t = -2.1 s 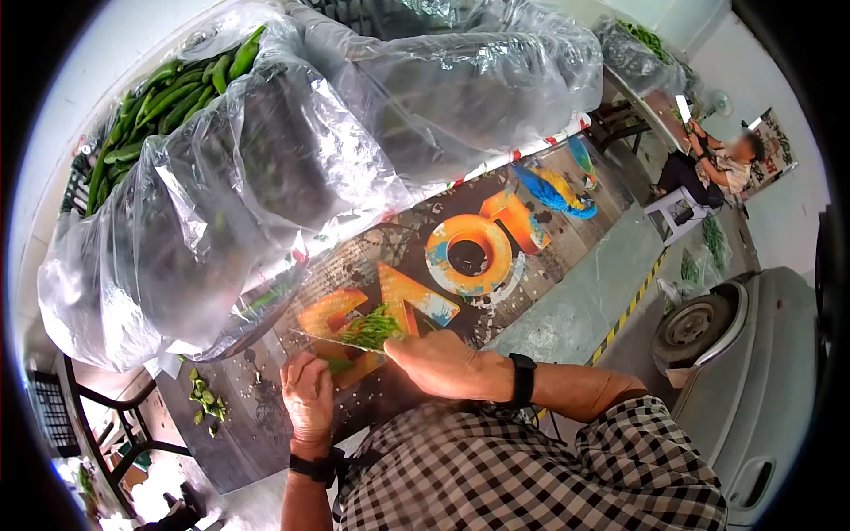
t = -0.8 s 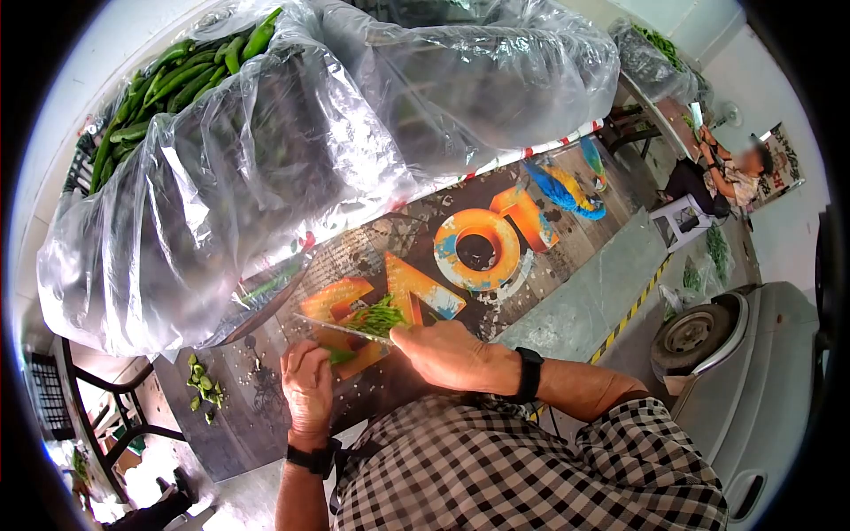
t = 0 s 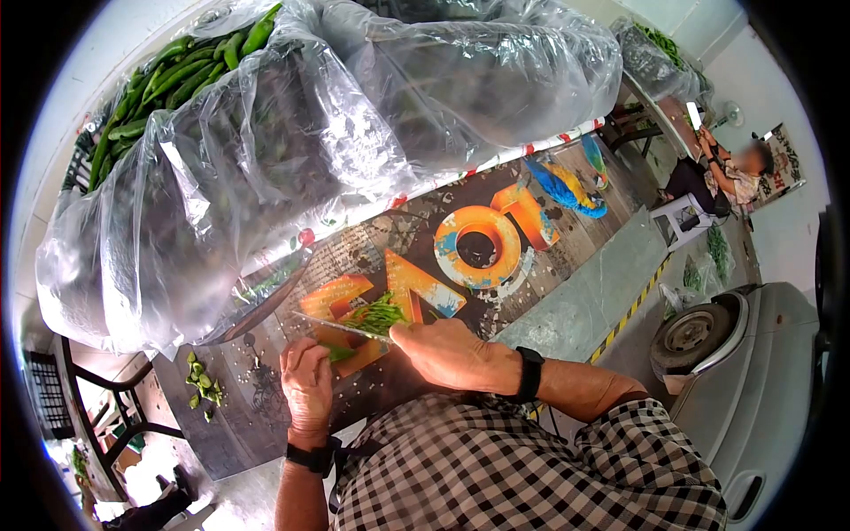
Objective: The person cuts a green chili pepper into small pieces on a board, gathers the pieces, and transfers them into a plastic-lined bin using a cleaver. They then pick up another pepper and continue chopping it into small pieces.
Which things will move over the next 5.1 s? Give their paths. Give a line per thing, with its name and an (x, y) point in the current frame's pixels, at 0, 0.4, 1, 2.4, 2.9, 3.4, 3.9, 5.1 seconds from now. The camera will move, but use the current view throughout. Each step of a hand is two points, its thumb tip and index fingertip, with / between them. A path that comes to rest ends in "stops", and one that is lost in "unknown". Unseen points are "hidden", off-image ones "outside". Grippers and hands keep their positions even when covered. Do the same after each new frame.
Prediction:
steel cleaver: (344, 327) (346, 327) (347, 324) (349, 338) (342, 339) (306, 334) (349, 331) (327, 340)
right hand: (410, 353)/(402, 332) (411, 352)/(402, 333) (417, 350)/(407, 336) (419, 365)/(412, 352) (417, 364)/(408, 353) (375, 357)/(368, 348) (417, 358)/(408, 344) (397, 361)/(390, 350)

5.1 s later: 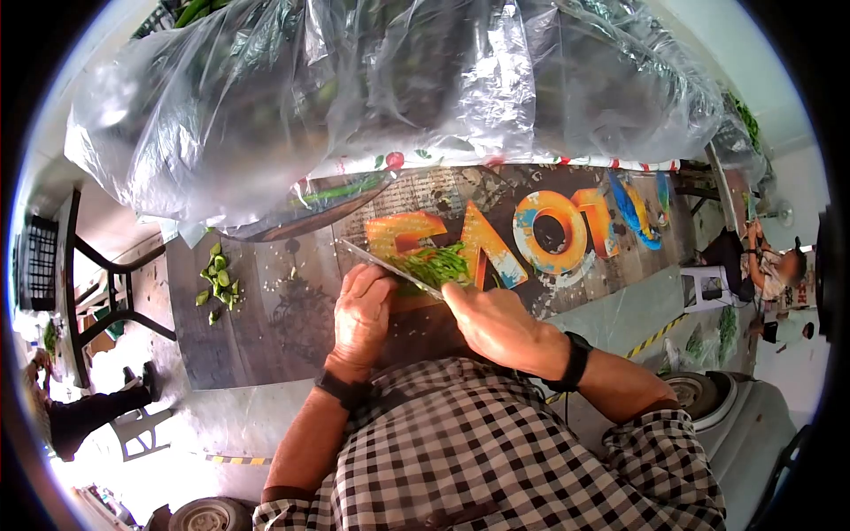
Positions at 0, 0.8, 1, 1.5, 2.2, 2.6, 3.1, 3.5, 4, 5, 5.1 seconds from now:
steel cleaver: (392, 269) (409, 274) (410, 273) (365, 253) (406, 270) (402, 274) (371, 256) (402, 278) (404, 274) (397, 278) (393, 276)
right hand: (458, 313)/(457, 299) (469, 322)/(471, 307) (468, 322)/(469, 305) (427, 302)/(426, 286) (465, 323)/(467, 306) (461, 323)/(464, 307) (432, 305)/(433, 293) (467, 322)/(467, 310) (461, 323)/(468, 309) (465, 331)/(462, 312) (462, 330)/(460, 312)

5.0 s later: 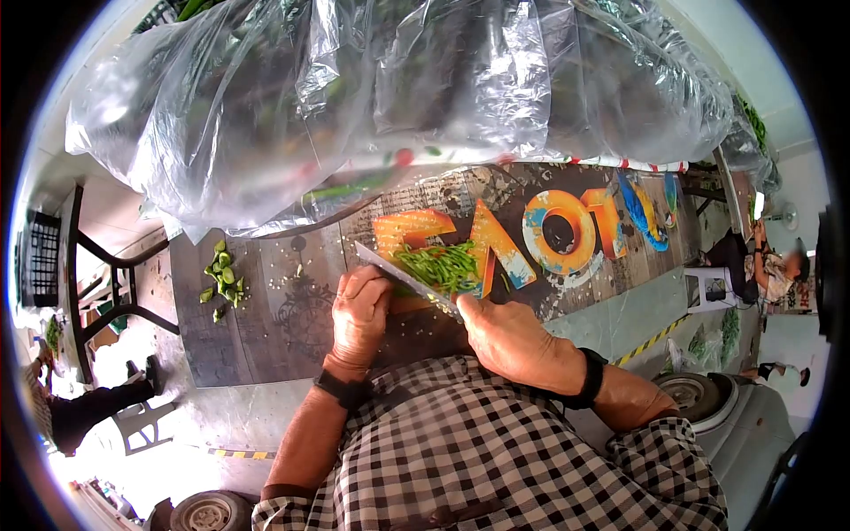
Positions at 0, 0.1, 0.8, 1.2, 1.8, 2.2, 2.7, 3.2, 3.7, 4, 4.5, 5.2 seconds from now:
steel cleaver: (405, 277) (402, 275) (387, 273) (407, 277) (394, 274) (358, 257) (421, 279) (407, 278) (404, 278) (389, 269) (381, 267) (402, 278)
right hand: (474, 332)/(470, 313) (471, 331)/(469, 313) (457, 320)/(455, 307) (470, 331)/(473, 315) (463, 327)/(463, 309) (424, 306)/(424, 290) (480, 330)/(481, 314) (472, 331)/(470, 313) (475, 331)/(473, 312) (459, 325)/(458, 307) (447, 313)/(445, 301) (471, 334)/(472, 314)

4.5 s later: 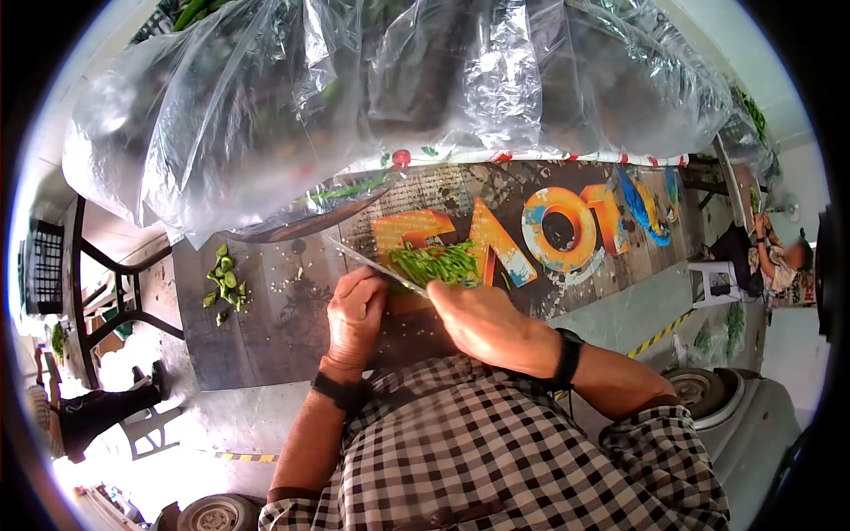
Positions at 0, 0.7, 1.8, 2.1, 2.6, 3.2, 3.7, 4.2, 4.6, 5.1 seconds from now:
steel cleaver: (380, 268) (401, 279) (388, 264) (392, 275) (398, 275) (389, 277) (356, 259) (412, 270) (402, 280) (386, 273)
right hand: (446, 313)/(444, 300) (471, 333)/(471, 313) (450, 314)/(449, 299) (460, 325)/(459, 307) (465, 330)/(466, 312) (461, 332)/(455, 310) (417, 308)/(419, 296) (468, 323)/(470, 306) (467, 331)/(468, 310) (452, 328)/(453, 312)

